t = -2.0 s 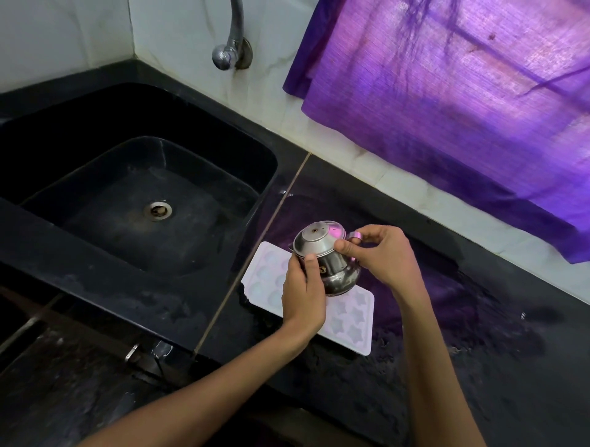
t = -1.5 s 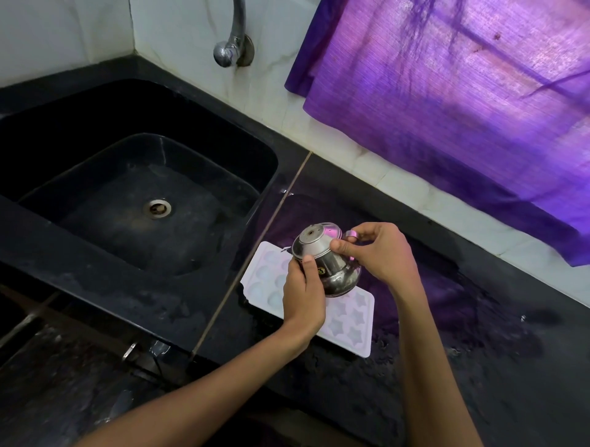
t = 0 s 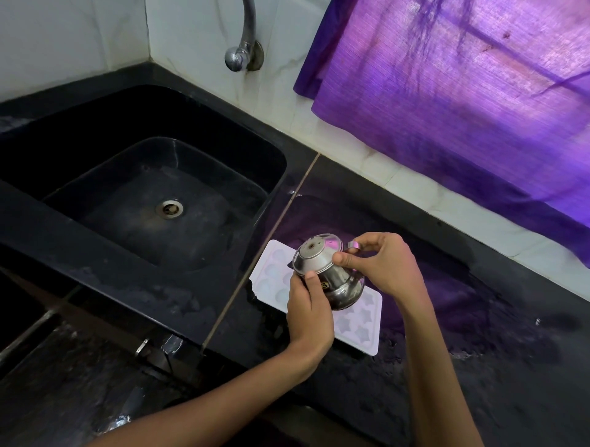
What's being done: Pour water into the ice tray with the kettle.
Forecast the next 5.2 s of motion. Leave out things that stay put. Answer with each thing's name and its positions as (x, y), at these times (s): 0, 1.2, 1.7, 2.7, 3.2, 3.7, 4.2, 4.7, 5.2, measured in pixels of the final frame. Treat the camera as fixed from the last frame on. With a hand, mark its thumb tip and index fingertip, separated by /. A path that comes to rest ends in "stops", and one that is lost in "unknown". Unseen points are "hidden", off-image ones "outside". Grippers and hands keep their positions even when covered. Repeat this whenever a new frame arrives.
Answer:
small steel kettle: (329, 270) (328, 268) (326, 281) (326, 285) (325, 284) (325, 278) (337, 258) (354, 214) (343, 173)
left hand: (309, 268)/(322, 266) (313, 267)/(313, 252) (310, 282)/(309, 265) (309, 288)/(308, 273) (309, 288)/(308, 273) (318, 282)/(301, 254) (338, 266)/(312, 233) (358, 218)/(332, 193) (340, 180)/(326, 160)
right hand: (328, 255)/(344, 255) (337, 256)/(348, 259) (334, 270)/(345, 267) (324, 273)/(345, 269) (326, 272)/(347, 271) (340, 280)/(355, 289) (359, 269)/(358, 269) (378, 224)/(370, 224) (356, 181)/(360, 177)

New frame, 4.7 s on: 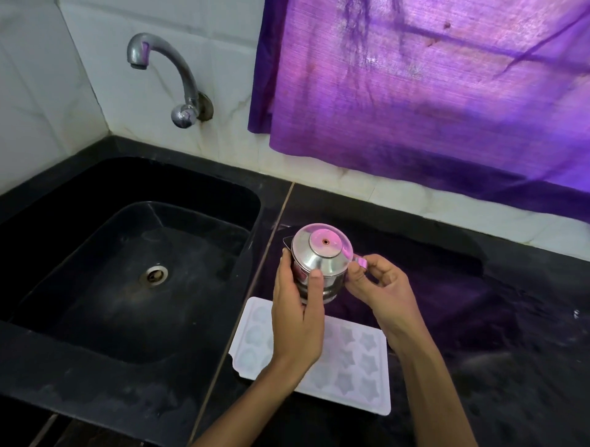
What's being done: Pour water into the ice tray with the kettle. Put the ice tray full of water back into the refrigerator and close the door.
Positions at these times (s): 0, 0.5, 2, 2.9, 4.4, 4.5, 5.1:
small steel kettle: (320, 262) (313, 206) (313, 210) (313, 210) hidden hidden hidden
white ice tray: (312, 356) (312, 356) (312, 356) (312, 350) outside outside hidden
left hand: (321, 271)/(294, 241) (310, 215)/(293, 196) (269, 245)/(256, 224) (234, 335)/(243, 325) unknown
right hand: (349, 268)/(344, 267) (329, 211)/(331, 206) (364, 267)/(368, 249) (383, 375)/(380, 356) outside outside unknown

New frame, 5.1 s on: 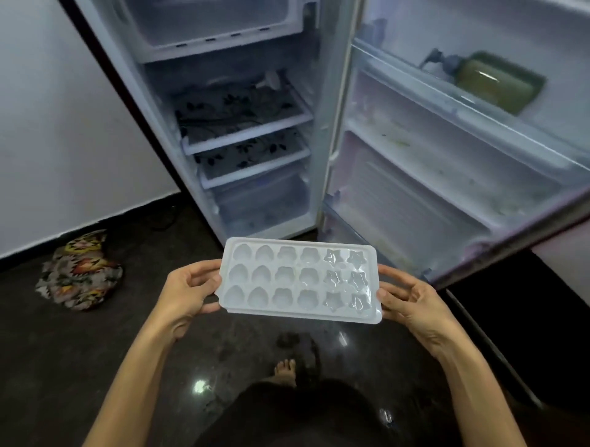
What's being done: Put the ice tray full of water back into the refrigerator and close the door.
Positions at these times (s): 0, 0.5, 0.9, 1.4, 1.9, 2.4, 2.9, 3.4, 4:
white ice tray: (299, 278) (256, 139) (234, 39) (217, 11) (212, 8) stops
left hand: (219, 271)/(225, 259) (188, 157)/(188, 150) (164, 55)/(163, 48) (159, 20)/(159, 14) (157, 21)/(151, 18) (157, 23)/(149, 18) outside (178, 31)/(192, 43) (352, 203)/(321, 188)
right hand: (367, 286)/(367, 263) (315, 124)/(313, 119) (291, 27)/(288, 25) (270, 2)/outside outside (256, 0)/(250, 0) outside (287, 51)/(291, 32) (449, 231)/(445, 189)

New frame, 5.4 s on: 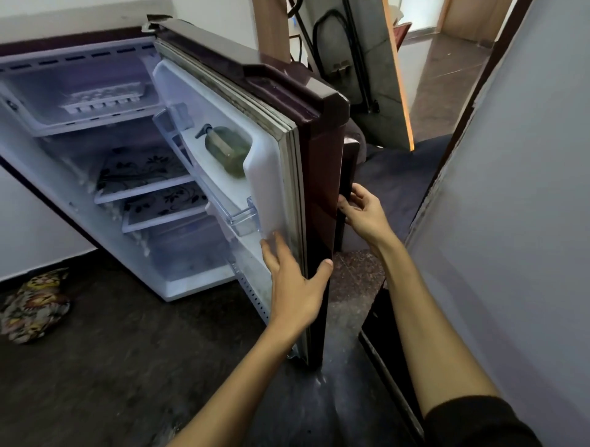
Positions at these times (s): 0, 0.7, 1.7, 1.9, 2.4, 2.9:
maroon refrigerator door: (254, 194) (191, 224) (61, 215) (50, 203) (67, 168) (81, 145)
left hand: (328, 256)/(275, 225) (226, 277)/(178, 261) outside outside outside outside
right hand: (335, 197)/(335, 189) (255, 255)/(259, 229) (50, 273)/(67, 244) (17, 262)/(36, 237) outside/(3, 201) outside/(4, 175)

